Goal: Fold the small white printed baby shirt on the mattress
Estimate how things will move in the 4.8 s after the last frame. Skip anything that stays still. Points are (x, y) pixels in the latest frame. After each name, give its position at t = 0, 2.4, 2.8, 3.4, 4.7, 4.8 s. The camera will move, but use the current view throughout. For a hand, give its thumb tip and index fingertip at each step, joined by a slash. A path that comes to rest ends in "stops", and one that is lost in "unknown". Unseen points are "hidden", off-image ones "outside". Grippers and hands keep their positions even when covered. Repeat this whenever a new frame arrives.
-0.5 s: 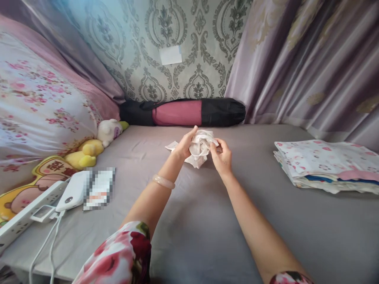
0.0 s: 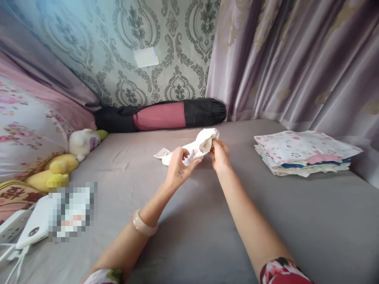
white printed baby shirt: (194, 148) (189, 127) (195, 134) (198, 142) (198, 136) (196, 138)
right hand: (212, 137)/(213, 141) (230, 97)/(231, 100) (233, 103)/(235, 106) (233, 112)/(234, 111) (235, 99)/(234, 102) (237, 100)/(235, 103)

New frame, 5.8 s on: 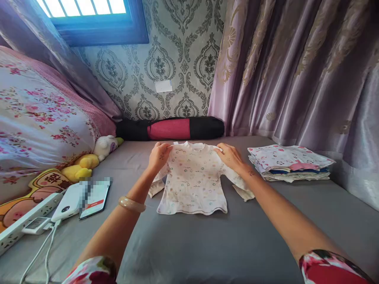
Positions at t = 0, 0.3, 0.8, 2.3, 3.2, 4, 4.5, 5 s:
left hand: (171, 148)/(172, 147) (172, 150)/(173, 150) (174, 151)/(175, 152) (184, 154)/(185, 154) (182, 153)/(184, 153) (183, 154)/(184, 154) (187, 155)/(188, 156) (188, 157)/(188, 157)
right hand: (217, 149)/(216, 149) (213, 152)/(213, 152) (210, 153)/(210, 153) (201, 154)/(201, 154) (202, 155)/(202, 154) (201, 155)/(202, 155) (202, 155)/(202, 154) (222, 161)/(224, 166)

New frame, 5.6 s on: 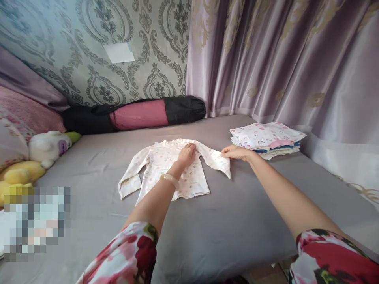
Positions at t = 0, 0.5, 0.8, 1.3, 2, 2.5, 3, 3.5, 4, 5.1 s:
left hand: (194, 150)/(198, 147) (197, 151)/(197, 146) (198, 151)/(197, 144) (204, 148)/(198, 143) (194, 141)/(195, 141) (193, 140)/(193, 140) (193, 144)/(190, 141) (213, 198)/(208, 191) (208, 189)/(207, 194) (164, 178)/(166, 176)
right hand: (221, 156)/(220, 157) (230, 157)/(226, 154) (235, 139)/(229, 134) (215, 144)/(211, 141) (206, 154)/(205, 154) (207, 153)/(205, 150) (216, 148)/(220, 144) (203, 156)/(200, 157) (204, 154)/(200, 157) (182, 167)/(183, 157)

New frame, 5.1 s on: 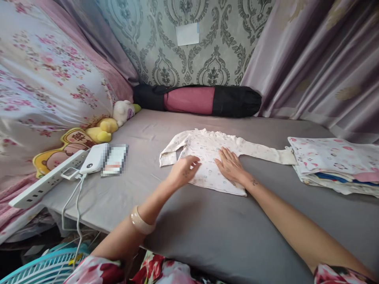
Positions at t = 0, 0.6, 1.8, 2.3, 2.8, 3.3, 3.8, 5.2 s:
left hand: (199, 164)/(200, 163) (165, 157)/(162, 158) unknown
right hand: (216, 160)/(219, 151) (210, 156)/(211, 151) (195, 138)/(192, 137) (192, 137)/(190, 133) (188, 136)/(191, 132) (187, 136)/(191, 132) (172, 168)/(173, 167) (175, 179)/(172, 182)

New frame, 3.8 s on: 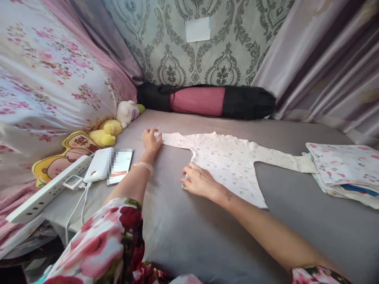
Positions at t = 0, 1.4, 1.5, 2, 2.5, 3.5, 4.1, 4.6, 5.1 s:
left hand: (160, 135)/(159, 132) (194, 151)/(191, 148) (193, 151)/(191, 148) (219, 173)/(221, 164) (211, 167)/(207, 162) (217, 142)/(214, 136) (218, 143)/(213, 137) (218, 143)/(214, 137) (223, 145)/(223, 140)
right hand: (184, 177)/(185, 176) (188, 191)/(185, 194) (192, 190)/(187, 193) (224, 173)/(222, 161) (233, 169)/(236, 160) (228, 146)/(230, 139) unknown

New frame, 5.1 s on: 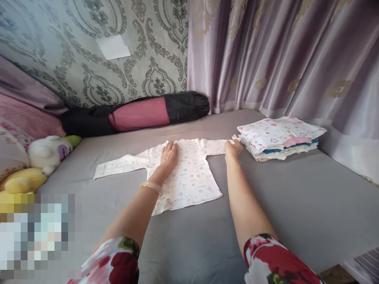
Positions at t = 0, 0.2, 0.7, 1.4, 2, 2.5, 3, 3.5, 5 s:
left hand: (177, 150)/(177, 145) (193, 152)/(195, 147) (202, 152)/(202, 146) (207, 153)/(200, 141) (206, 153)/(199, 139) (160, 154)/(159, 151) (158, 152)/(158, 151) (157, 151)/(158, 147) (161, 158)/(165, 151)
right hand: (228, 143)/(231, 136) (229, 144)/(231, 140) (229, 134)/(227, 127) (226, 122)/(229, 115) (215, 124)/(219, 118) (198, 130)/(201, 123) (180, 144)/(181, 138) (166, 162)/(162, 154) (200, 139)/(202, 139)

